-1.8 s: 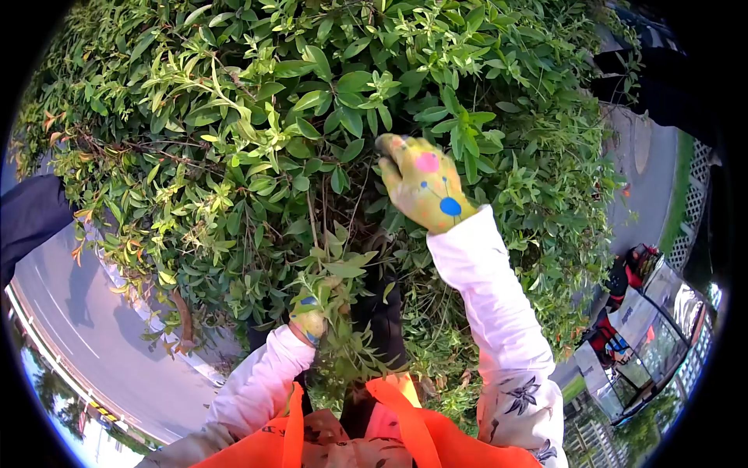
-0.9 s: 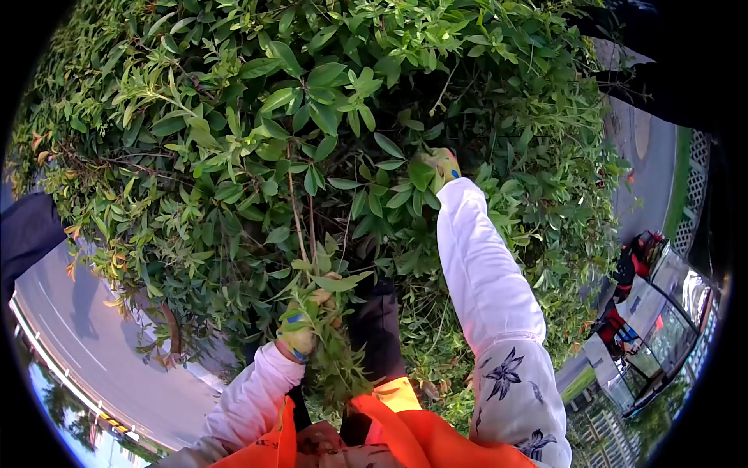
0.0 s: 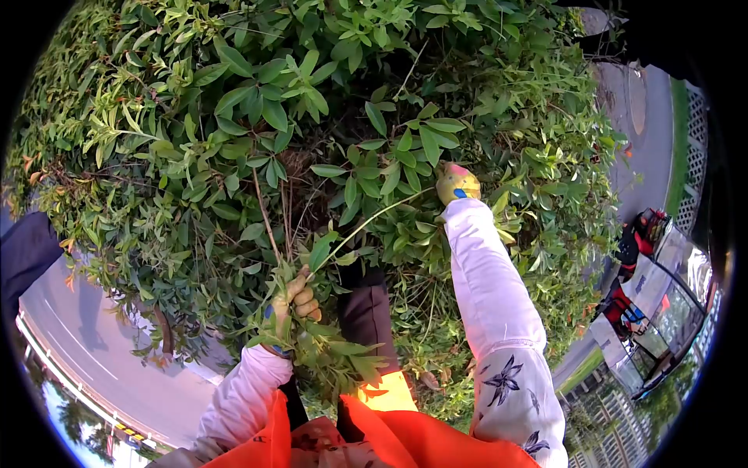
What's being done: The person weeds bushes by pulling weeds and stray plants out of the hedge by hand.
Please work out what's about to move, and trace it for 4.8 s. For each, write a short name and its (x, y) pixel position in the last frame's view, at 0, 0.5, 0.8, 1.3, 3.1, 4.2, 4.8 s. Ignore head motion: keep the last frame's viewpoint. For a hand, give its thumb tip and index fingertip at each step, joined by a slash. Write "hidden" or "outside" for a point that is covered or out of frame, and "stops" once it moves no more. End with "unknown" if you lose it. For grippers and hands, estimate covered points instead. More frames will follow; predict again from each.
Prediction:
bunch of leafy weeds with roots: (304, 292) (329, 283) (321, 276) (320, 285) (319, 272) (343, 259) (258, 291)
left hand: (299, 276)/(307, 268) (324, 271)/(335, 265) (315, 271)/(326, 263) (316, 277)/(322, 265) (328, 273)/(337, 271) (346, 258)/(352, 268) (270, 318)/(284, 313)
right hand: (440, 170)/(446, 167) (363, 297)/(370, 288) (429, 124)/(435, 111) (417, 141)/(419, 134) (397, 145)/(394, 147) (487, 213)/(488, 210) (275, 373)/(263, 349)

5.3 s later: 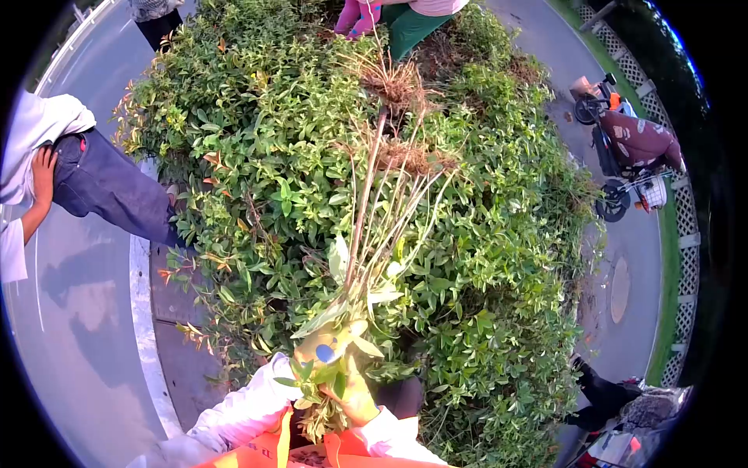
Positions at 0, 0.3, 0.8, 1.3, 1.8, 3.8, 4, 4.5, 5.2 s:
bunch of leafy weeds with roots: (365, 252) (385, 265) hidden hidden hidden hidden hidden hidden hidden
small leafy weed sprig: hidden hidden hidden hidden hidden (432, 295) (444, 292) (560, 170) hidden
left hand: (363, 326)/(367, 315) (392, 302)/(396, 277) (417, 232)/(417, 233) (460, 274)/(452, 279) (453, 282)/(456, 284) (436, 299)/(434, 304) (449, 301)/(447, 306) (459, 272)/(454, 262) (279, 261)/(268, 252)
right hand: (322, 380)/(333, 350) (351, 347)/(356, 329) (489, 190)/(485, 187) (447, 311)/(446, 308) (458, 294)/(458, 294) (432, 286)/(427, 286) (447, 275)/(442, 278) (558, 116)/(547, 117) (417, 277)/(412, 282)

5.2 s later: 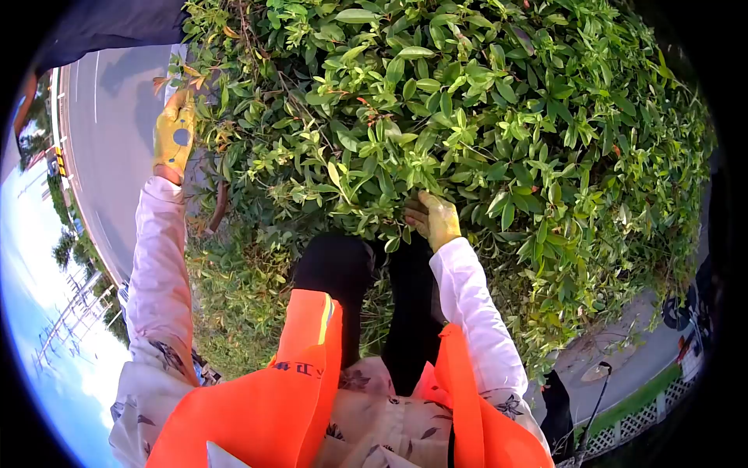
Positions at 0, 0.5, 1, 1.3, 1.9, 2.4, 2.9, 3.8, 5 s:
handful of thin weeds with long leaves: hidden (328, 195) (311, 222) (192, 102) (273, 97) (327, 120) (346, 171) (289, 142) (329, 175)
left hand: (199, 107)/(195, 91) (352, 222)/(353, 209) (293, 226)/(296, 235) (152, 150)/(174, 130) (261, 118)/(275, 119) (342, 139)/(348, 143) (346, 192)/(342, 188) (284, 171)/(292, 167) (331, 217)/(335, 215)
right hand: (422, 191)/(414, 192) (397, 179)/(384, 180) (433, 248)/(422, 251) (432, 161)/(420, 161) (412, 196)/(405, 199) (442, 255)/(437, 258) (366, 173)/(361, 174) (346, 226)/(340, 220) (329, 195)/(328, 191)

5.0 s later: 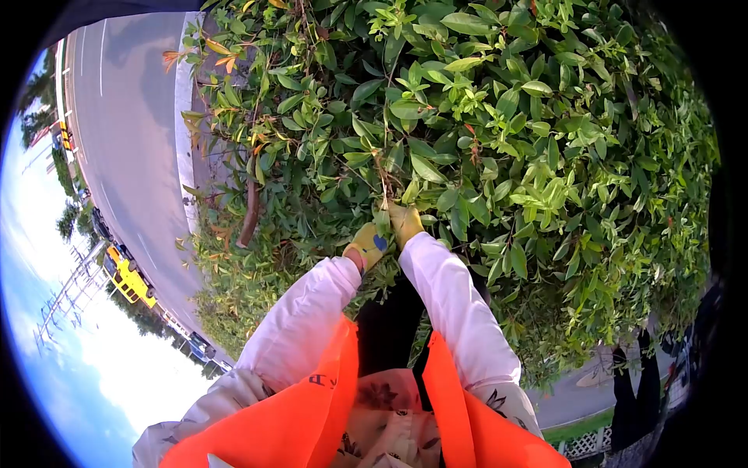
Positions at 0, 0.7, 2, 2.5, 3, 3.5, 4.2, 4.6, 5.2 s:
handful of thin weeds with long leaves: (386, 187) (552, 312) hidden hidden hidden hidden hidden hidden hidden
bunch of long reddish-stemmed weeds with roots: hidden hidden hidden hidden hidden (504, 203) (515, 222) (477, 226) (518, 255)
left hand: (387, 237)/(391, 234) (527, 407)/(547, 388) (584, 159)/(575, 165) (541, 196)/(531, 199) (527, 199)/(518, 206) (516, 204)/(513, 205) (507, 208)/(498, 199) (485, 221)/(478, 224) (509, 296)/(503, 295)
right hand: (383, 209)/(381, 203) (568, 370)/(573, 348) (686, 167)/(678, 158) (532, 205)/(530, 194) (534, 175)/(536, 172) (536, 180)/(534, 186) (575, 206)/(571, 204) (509, 177)/(500, 176) (538, 225)/(528, 231)

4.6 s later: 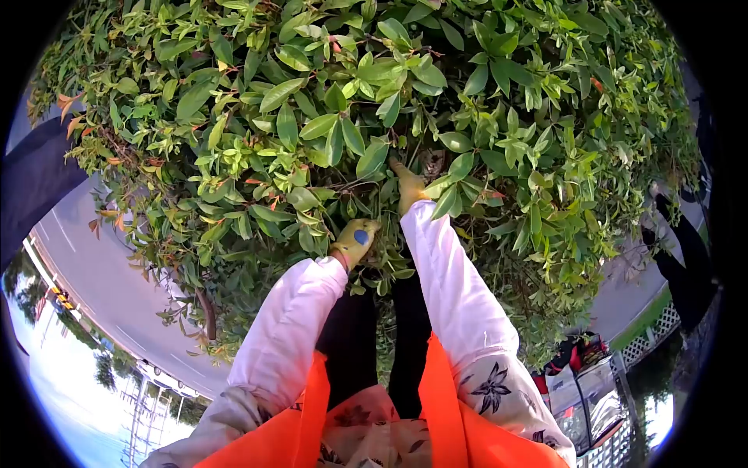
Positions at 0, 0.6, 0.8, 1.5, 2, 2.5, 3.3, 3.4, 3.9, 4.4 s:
bunch of long reddish-stemmed weeds with roots: (383, 228) (418, 245) (393, 232) (133, 339) (271, 259) (271, 257) (262, 253) (259, 254) (280, 252) (149, 330)
left hand: (379, 223)/(379, 228) (432, 290)/(426, 291) (404, 343)/(412, 317) (210, 349)/(228, 348) (313, 279)/(323, 281) (311, 272)/(323, 277) (299, 268)/(312, 266) (295, 271)/(307, 268) (314, 277)/(329, 266) (178, 325)/(191, 346)
right hand: (393, 159)/(389, 161) (423, 201)/(417, 214) (385, 256)/(392, 257) (470, 129)/(472, 125) (458, 136)/(462, 136) (463, 101)/(458, 101) (423, 147)/(430, 147) (432, 151)/(438, 150) (324, 313)/(327, 296) (472, 95)/(470, 97)

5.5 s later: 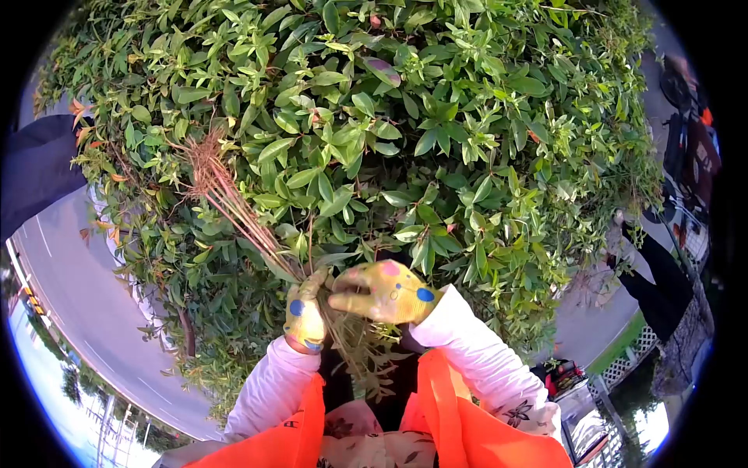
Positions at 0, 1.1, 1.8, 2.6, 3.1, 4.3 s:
bunch of long reddish-stemmed weeds with roots: (280, 263) (282, 261) (276, 268) (314, 290) (526, 186) (555, 183)
left hand: (319, 271)/(331, 273) (310, 260)/(328, 253) (305, 277)/(318, 274) (344, 293)/(364, 287) (536, 217)/(517, 215) (559, 191)/(546, 193)
right hand: (342, 282)/(345, 266) (339, 231)/(345, 229) (464, 192)/(466, 192) (509, 272)/(508, 262) (529, 222)/(527, 225) (583, 229)/(581, 224)

